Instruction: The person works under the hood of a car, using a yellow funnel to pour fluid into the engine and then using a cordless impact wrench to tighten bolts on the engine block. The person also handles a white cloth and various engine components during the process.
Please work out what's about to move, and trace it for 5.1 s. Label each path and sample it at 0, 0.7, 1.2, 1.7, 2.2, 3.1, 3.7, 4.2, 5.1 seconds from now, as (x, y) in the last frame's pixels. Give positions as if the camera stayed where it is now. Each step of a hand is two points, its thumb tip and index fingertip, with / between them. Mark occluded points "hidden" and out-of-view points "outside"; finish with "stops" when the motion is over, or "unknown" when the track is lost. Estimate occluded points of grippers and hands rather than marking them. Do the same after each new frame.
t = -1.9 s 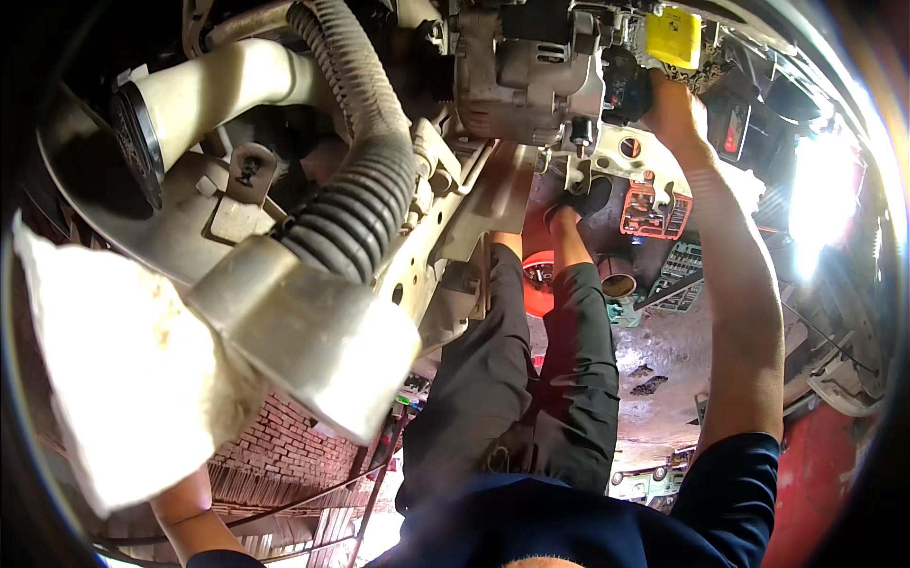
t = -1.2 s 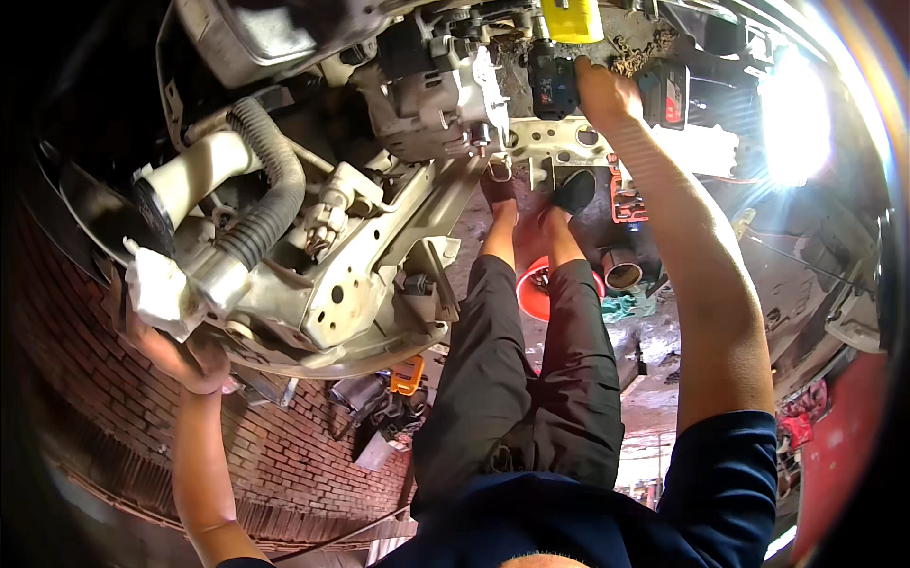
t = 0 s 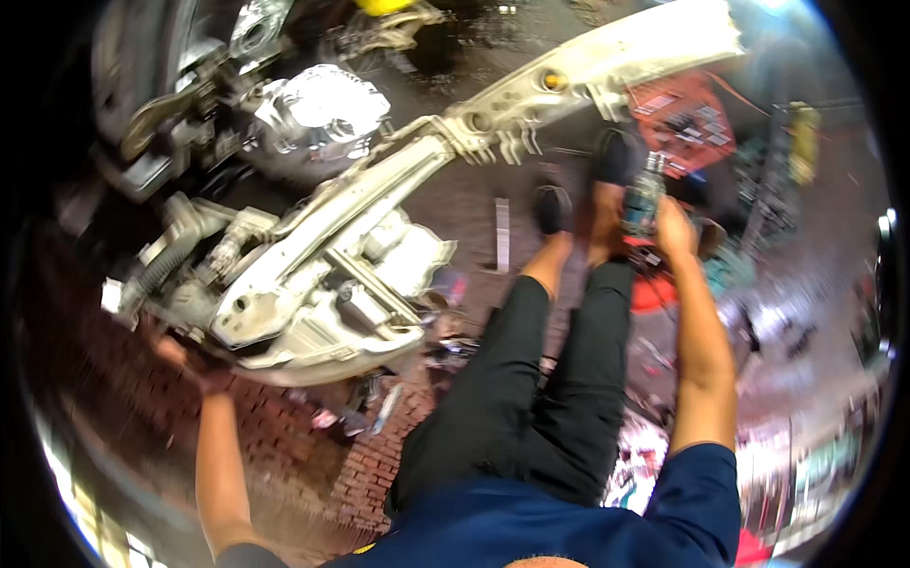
cordless impact wrench: (647, 203) (677, 161) stops
left hand: (185, 346)/(147, 312) (195, 330)/(159, 304) (208, 326)/(169, 300) (201, 322)/(161, 300) (203, 325)/(165, 301) (198, 324)/(162, 304) (202, 320)/(162, 298) (201, 329)/(165, 301) (202, 327)/(166, 302)
right hand: (662, 211)/(659, 202) (660, 187)/(679, 175) (367, 54)/(375, 81) (365, 44)/(376, 51) (374, 38)/(385, 36) (380, 39)/(385, 54) (435, 47)/(426, 53) (433, 51)/(420, 53) (453, 85)/(447, 78)

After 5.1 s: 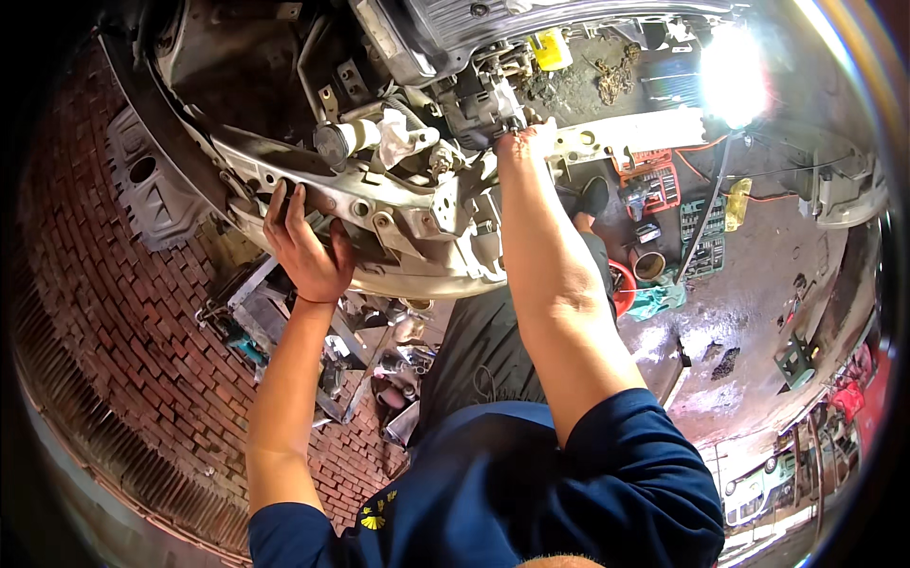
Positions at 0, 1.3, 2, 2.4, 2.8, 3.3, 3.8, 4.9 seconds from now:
silver alternator: (483, 111) (483, 111) (489, 100) (496, 98) (498, 93) (497, 94) (492, 100) (497, 105)
left hand: (337, 222)/(299, 183) (511, 172)/(512, 115) (458, 139)/(449, 70) (464, 143)/(464, 56) (455, 127)/(462, 52) (443, 126)/(452, 47) (469, 132)/(466, 48) (452, 231)/(444, 202)
right hand: (543, 119)/(533, 112) (580, 125)/(558, 119) (543, 82)/(511, 86) (543, 85)/(512, 85) (535, 79)/(514, 81) (532, 73)/(512, 80) (546, 151)/(533, 150) (489, 131)/(496, 138)

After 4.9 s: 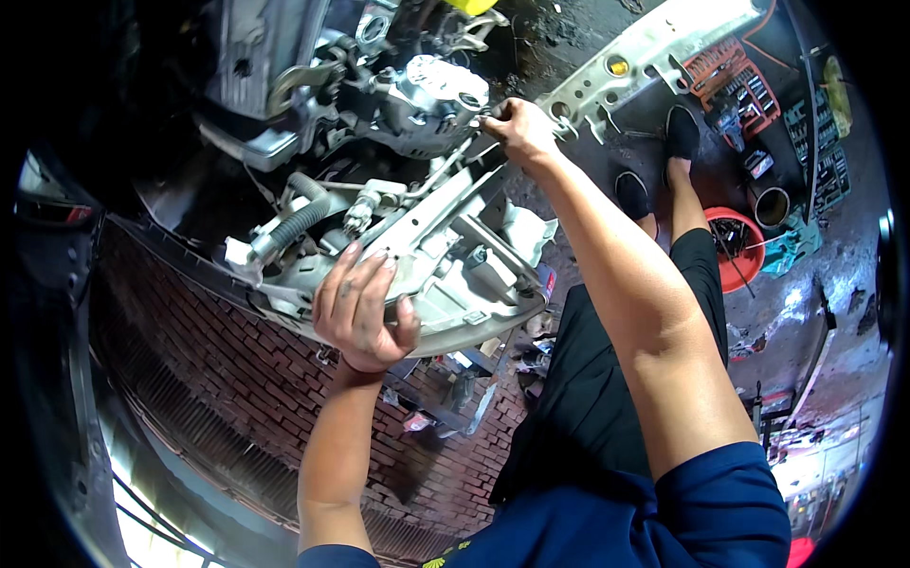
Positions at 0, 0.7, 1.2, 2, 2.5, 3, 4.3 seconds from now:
left hand: (402, 295)/(386, 263) (401, 288)/(392, 258) (395, 290)/(383, 257) (393, 291)/(371, 266) (387, 303)/(369, 274) (406, 294)/(389, 269) (407, 262)/(393, 261)
right hand: (477, 121)/(495, 124) (484, 109)/(490, 121) (469, 109)/(475, 120) (463, 124)/(470, 138) (462, 134)/(471, 153) (478, 124)/(489, 145) (511, 99)/(511, 111)

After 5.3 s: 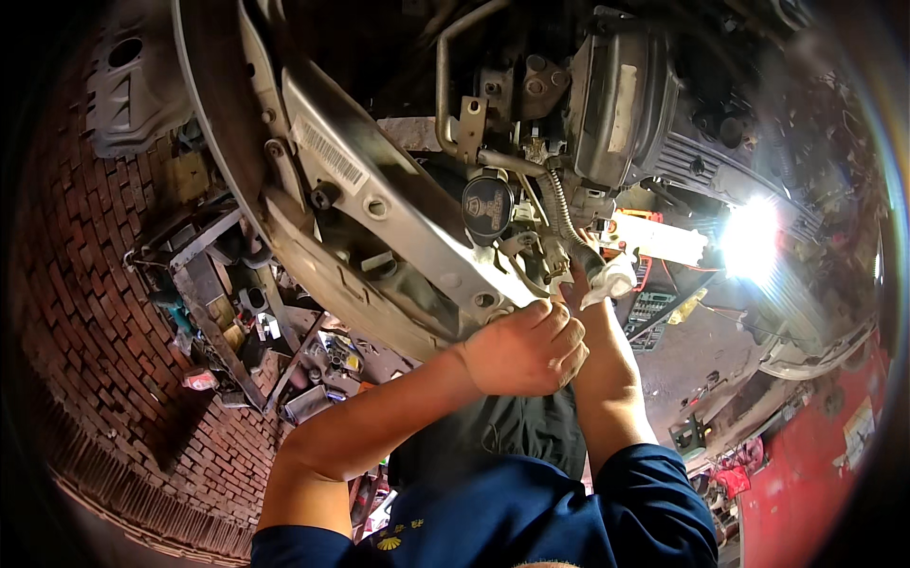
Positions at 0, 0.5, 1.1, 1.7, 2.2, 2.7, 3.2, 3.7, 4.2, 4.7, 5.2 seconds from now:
left hand: (571, 352)/(563, 343) (571, 361)/(558, 351) (556, 364)/(546, 358) (566, 367)/(571, 348) (571, 370)/(581, 351) (571, 369)/(579, 352) (571, 369)/(579, 352) (573, 368)/(577, 352) (565, 356)/(568, 342) (566, 320)/(563, 313) (566, 311)/(560, 305)
right hand: (572, 246)/(568, 240) (568, 237)/(570, 228) (549, 230)/(558, 219) (567, 240)/(573, 231) (571, 246)/(575, 238) (573, 248)/(576, 241) (577, 250)/(578, 244) (580, 253)/(580, 247) (579, 241)/(578, 235) (555, 208)/(548, 207) (543, 204)/(542, 208)

